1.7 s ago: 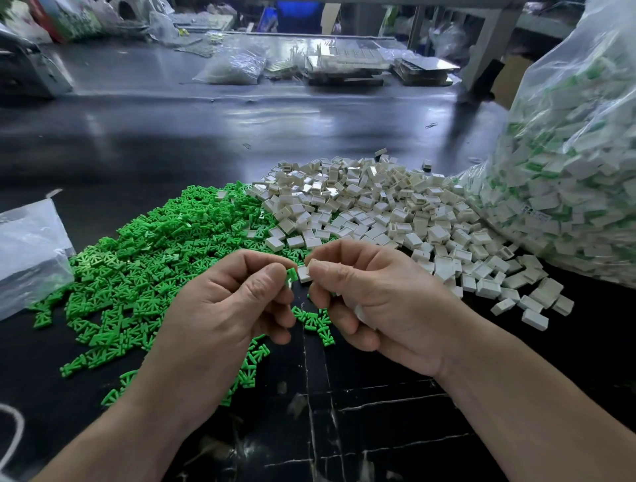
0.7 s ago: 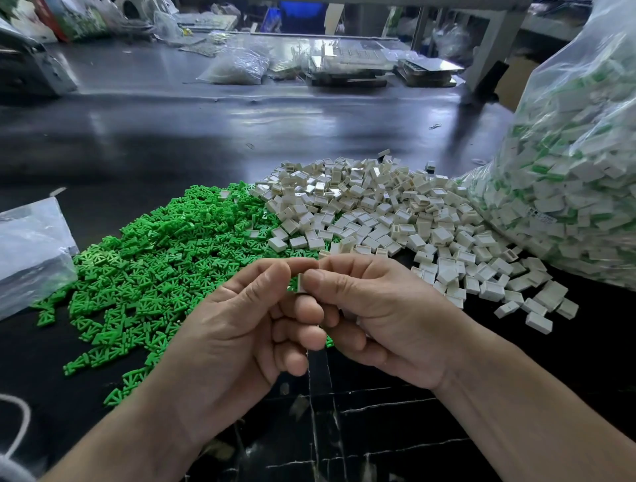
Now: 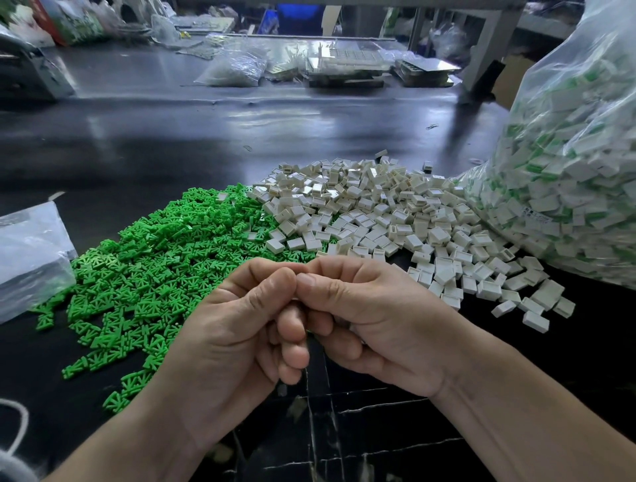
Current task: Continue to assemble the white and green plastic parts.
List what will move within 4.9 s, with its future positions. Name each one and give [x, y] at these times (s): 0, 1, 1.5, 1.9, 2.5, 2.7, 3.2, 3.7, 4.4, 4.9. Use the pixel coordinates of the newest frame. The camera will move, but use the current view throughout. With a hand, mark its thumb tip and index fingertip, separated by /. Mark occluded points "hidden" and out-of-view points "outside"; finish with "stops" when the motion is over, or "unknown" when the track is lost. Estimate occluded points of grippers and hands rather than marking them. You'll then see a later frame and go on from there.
handful of assembled white and green parts: hidden [368, 285] [351, 308] [366, 293] [367, 292] [351, 302] hidden hidden [344, 318] [345, 323]
white plastic shell: hidden hidden [301, 269] [322, 260] [330, 260] [313, 270] [298, 276] [300, 276] [298, 288] hidden
left hand: [296, 287]/[302, 279] [289, 301]/[300, 282] [309, 279]/[299, 237] [304, 282]/[293, 269] [303, 302]/[292, 302] [293, 284]/[279, 275] [280, 280]/[287, 281] [279, 278]/[285, 280] [285, 264]/[320, 273] [301, 297]/[314, 279]
right hand: [293, 283]/[288, 307] [332, 252]/[326, 256] [308, 254]/[304, 282] [321, 253]/[329, 259] [329, 257]/[316, 256] [312, 275]/[313, 278] [298, 277]/[302, 293] [300, 277]/[305, 291] [298, 290]/[292, 302] [299, 288]/[290, 305]

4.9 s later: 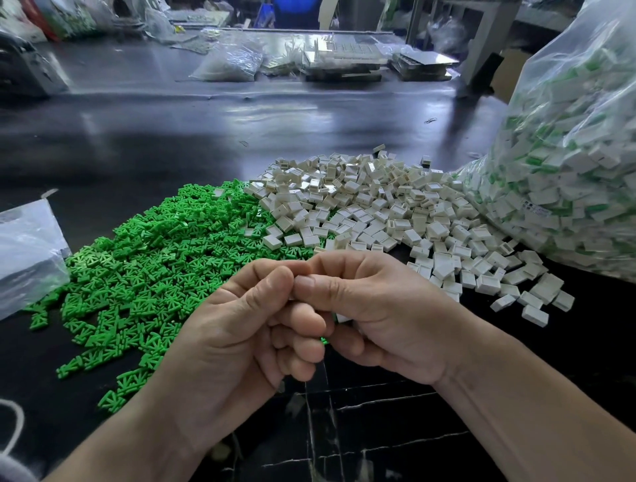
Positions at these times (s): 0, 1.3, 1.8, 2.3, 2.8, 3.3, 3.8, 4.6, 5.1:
handful of assembled white and green parts: [342, 318] [349, 314] [341, 319] [353, 315] [401, 247] hidden hidden hidden [351, 302]
green plastic insert: hidden hidden hidden hidden hidden hidden [278, 283] [276, 277] [271, 266]
left hand: [296, 292]/[310, 274] [296, 300]/[301, 285] [287, 296]/[292, 285] [302, 304]/[297, 291] [327, 322]/[309, 297] [315, 317]/[300, 315] [290, 287]/[296, 278] [287, 280]/[293, 275] [272, 274]/[284, 270]
right hand: [295, 283]/[286, 301] [295, 285]/[305, 300] [289, 283]/[307, 307] [299, 288]/[311, 299] [385, 215]/[372, 210] [328, 289]/[328, 273] [314, 275]/[312, 265] [301, 278]/[311, 282] [309, 265]/[295, 263]

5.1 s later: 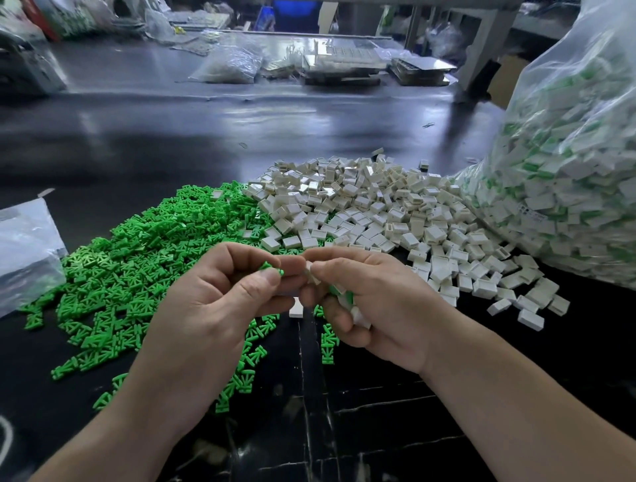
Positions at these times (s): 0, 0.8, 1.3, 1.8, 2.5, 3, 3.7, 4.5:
handful of assembled white and green parts: [350, 305] hidden hidden hidden [347, 321] [343, 319] [344, 309] [368, 282]
white plastic shell: [312, 271] [316, 276] [305, 293] [300, 281] [295, 285] [302, 285] [312, 286] hidden
green plastic insert: [270, 268] [288, 279] [300, 286] [293, 280] [288, 289] [294, 288] [302, 286] hidden
white plastic shell: [296, 308] [296, 308] [296, 308] [296, 308] [296, 308] [296, 308] [296, 308] [287, 291]
left hand: [271, 277]/[284, 273] [273, 278]/[278, 251] [296, 297]/[309, 277] [292, 287]/[302, 275] [292, 280]/[312, 269] [295, 302]/[299, 280] [309, 293]/[291, 292] [294, 288]/[295, 276]
right hand: [308, 268]/[294, 266] [297, 299]/[290, 279] [291, 305]/[307, 335] [298, 283]/[286, 293] [301, 287]/[285, 305] [297, 287]/[294, 303] [302, 281]/[308, 294] [335, 261]/[324, 250]

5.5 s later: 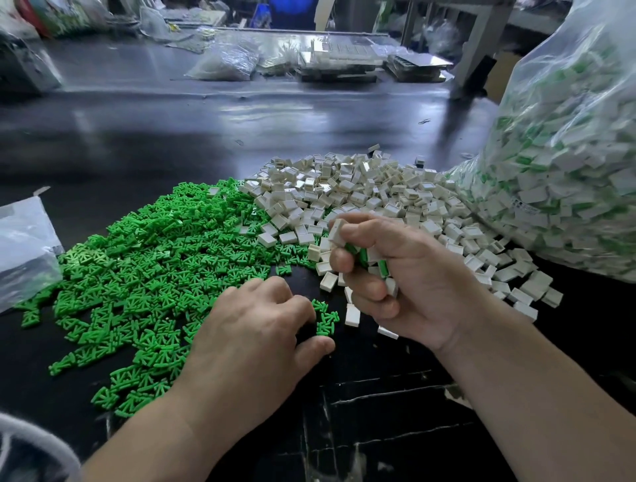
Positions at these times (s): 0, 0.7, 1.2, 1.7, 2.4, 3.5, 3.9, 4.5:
handful of assembled white and green parts: [376, 266] [363, 300] [353, 325] [357, 317] [349, 311] [339, 322] [336, 322] [354, 279]
white plastic shell: [338, 233] [316, 261] [301, 286] [297, 275] [294, 272] hidden hidden [328, 241]
green plastic insert: hidden [283, 269] [288, 273] [286, 273] [285, 273] hidden hidden [317, 239]
left hand: [338, 341]/[311, 328] [273, 272]/[273, 267] [284, 266]/[279, 266] [282, 277]/[280, 275] [280, 272]/[310, 253] [284, 274]/[301, 261] [285, 271]/[301, 260] [263, 263]/[282, 253]
right hand: [336, 234]/[338, 236] [310, 278]/[309, 265] [289, 297]/[292, 296] [296, 280]/[298, 280] [295, 266]/[293, 293] [287, 267]/[277, 293] [283, 264]/[282, 291] [317, 238]/[327, 259]

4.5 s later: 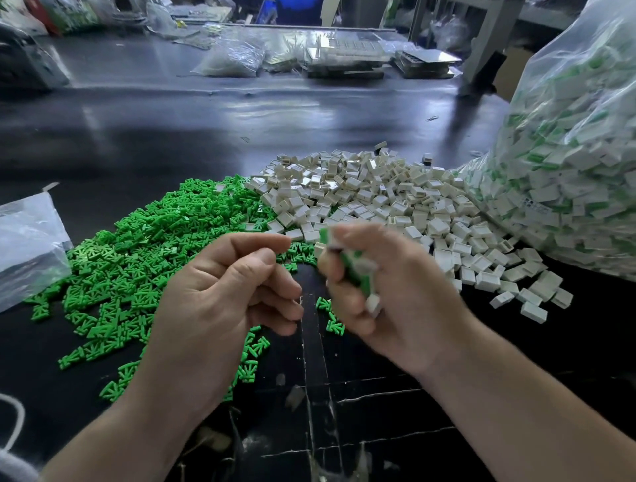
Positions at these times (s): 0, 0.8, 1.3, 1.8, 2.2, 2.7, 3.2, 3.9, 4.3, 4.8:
handful of assembled white and green parts: [361, 277] [392, 263] hidden hidden hidden [354, 304] [353, 310] [350, 306] [351, 310] [347, 321]
white plastic shell: hidden hidden hidden hidden hidden [304, 275] [303, 270] [303, 269] [301, 267] [294, 283]
left hand: [270, 260]/[289, 251] [306, 320]/[309, 313] [279, 276]/[279, 251] [292, 281]/[297, 265] [291, 276]/[294, 267] [292, 277]/[299, 265] [281, 270]/[294, 257] [284, 267]/[300, 262] [284, 268]/[315, 252] [291, 267]/[310, 266]
right hand: [324, 235]/[334, 257] [359, 233]/[361, 217] [326, 272]/[324, 257] [322, 285]/[337, 283] [337, 265]/[329, 278] [302, 273]/[303, 271] [303, 277]/[294, 276] [304, 264]/[305, 289] [302, 260]/[303, 287] [294, 275]/[297, 299]

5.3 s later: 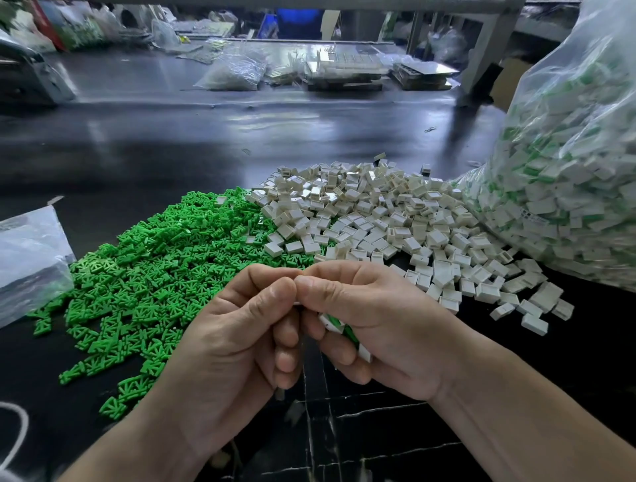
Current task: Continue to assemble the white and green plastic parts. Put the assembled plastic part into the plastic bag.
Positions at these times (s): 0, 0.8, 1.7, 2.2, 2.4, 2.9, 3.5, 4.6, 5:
handful of assembled white and green parts: [346, 334] [348, 321] [355, 311] hidden hidden hidden hidden hidden hidden
white plastic shell: [298, 292] [306, 282] [320, 275] hidden hidden hidden hidden hidden hidden
green plastic insert: hidden [296, 279] [311, 274] hidden hidden hidden hidden hidden hidden
left hand: [300, 302]/[302, 286] [300, 298]/[307, 271] [315, 294]/[302, 279] [329, 329]/[330, 308] [317, 325]/[318, 309] [258, 289]/[228, 253] [278, 311]/[265, 265] [268, 279]/[281, 268] [292, 286]/[285, 277]
right hand: [291, 286]/[288, 312] [304, 274]/[317, 316] [308, 269]/[320, 286] unknown

